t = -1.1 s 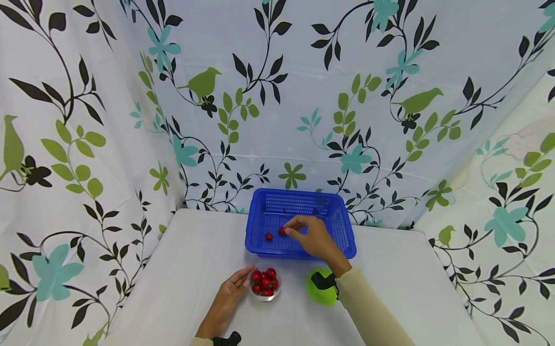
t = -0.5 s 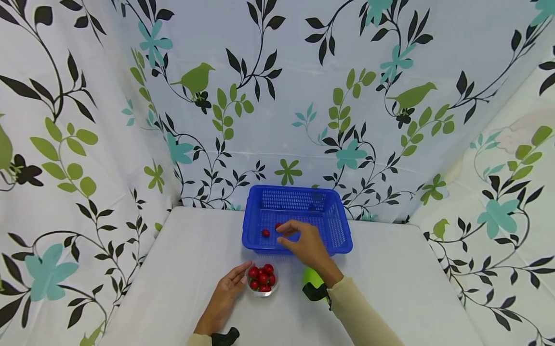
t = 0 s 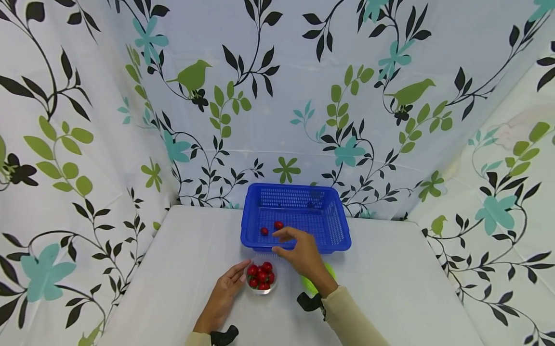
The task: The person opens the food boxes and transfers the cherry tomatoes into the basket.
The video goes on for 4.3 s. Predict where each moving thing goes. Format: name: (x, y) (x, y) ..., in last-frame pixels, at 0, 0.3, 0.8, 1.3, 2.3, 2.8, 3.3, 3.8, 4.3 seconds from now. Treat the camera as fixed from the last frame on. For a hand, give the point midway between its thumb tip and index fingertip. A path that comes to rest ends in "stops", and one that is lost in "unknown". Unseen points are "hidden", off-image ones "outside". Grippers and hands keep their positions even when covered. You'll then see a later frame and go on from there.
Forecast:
red cherry tomato: (252, 270) (252, 270) (252, 270) (252, 270) (252, 270) (254, 271) (254, 269) (258, 259) (260, 247)
right hand: (269, 242) (265, 246) (259, 255) (254, 262) (247, 268) (245, 270) (248, 268) (251, 259) (255, 246)

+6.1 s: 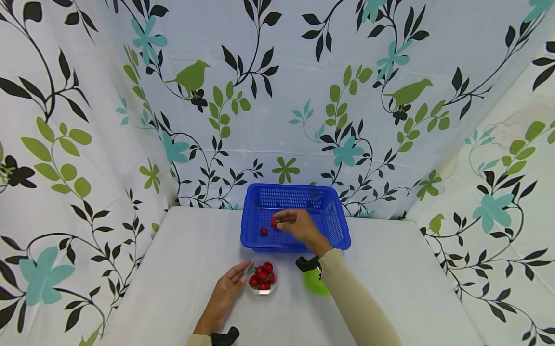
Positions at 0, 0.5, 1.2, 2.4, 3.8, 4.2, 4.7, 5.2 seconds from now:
red cherry tomato: (274, 223) (280, 217) (285, 214) (290, 219) (293, 224) stops
right hand: (272, 221) (277, 216) (282, 211) (287, 219) (290, 223) (292, 217) (286, 201) (281, 217)

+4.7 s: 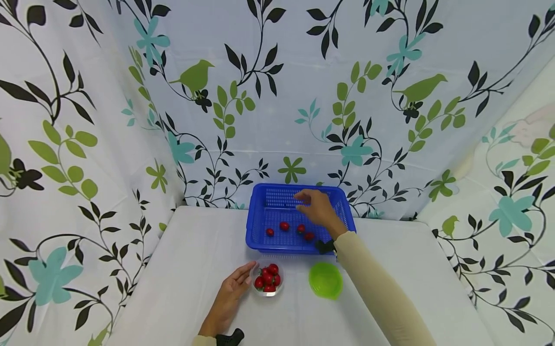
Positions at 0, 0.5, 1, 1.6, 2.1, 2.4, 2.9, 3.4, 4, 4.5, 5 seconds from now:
red cherry tomato: (268, 279) (268, 279) (268, 279) (268, 279) (268, 279) (268, 279) (259, 277) (259, 275) (266, 267) (271, 253) (276, 236)
right hand: (291, 202) (286, 219) (278, 241) (268, 261) (263, 270) (260, 275) (253, 277) (254, 275) (261, 266) (266, 251) (271, 235)

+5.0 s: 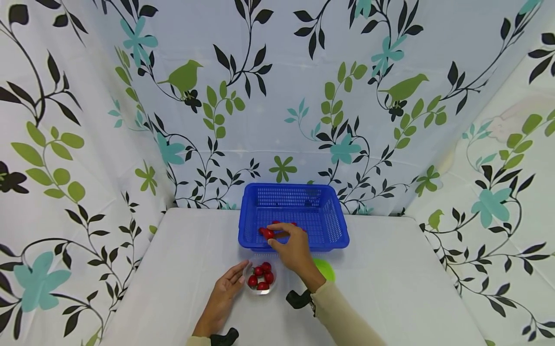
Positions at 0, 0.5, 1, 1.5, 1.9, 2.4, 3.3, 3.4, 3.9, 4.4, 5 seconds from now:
red cherry tomato: (268, 234) (272, 221) (273, 218) (274, 214) (275, 210) (278, 211) (283, 216) (283, 217) (285, 220) stops
right hand: (264, 233) (267, 222) (268, 219) (271, 214) (271, 210) (275, 211) (280, 216) (280, 216) (282, 220) stops

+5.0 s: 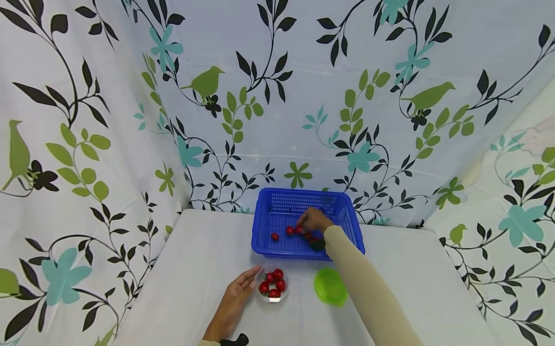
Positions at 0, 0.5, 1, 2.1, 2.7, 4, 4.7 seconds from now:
right hand: (296, 229) (296, 216) (281, 214) (267, 272) (263, 281) (260, 283) (262, 291)

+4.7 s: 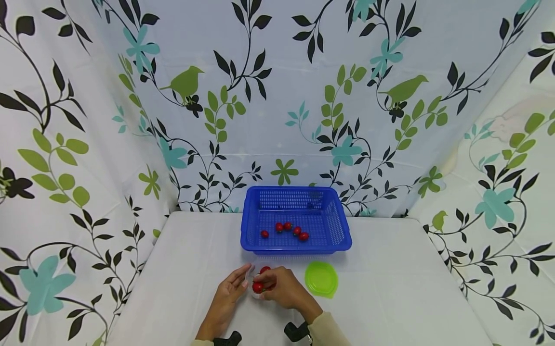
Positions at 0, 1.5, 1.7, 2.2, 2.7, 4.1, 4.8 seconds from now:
red cherry tomato: (258, 286) (266, 255) (266, 249) (268, 236) (275, 225) (274, 215) (271, 216)
right hand: (252, 288) (261, 256) (262, 249) (265, 235) (271, 224) (271, 213) (269, 213)

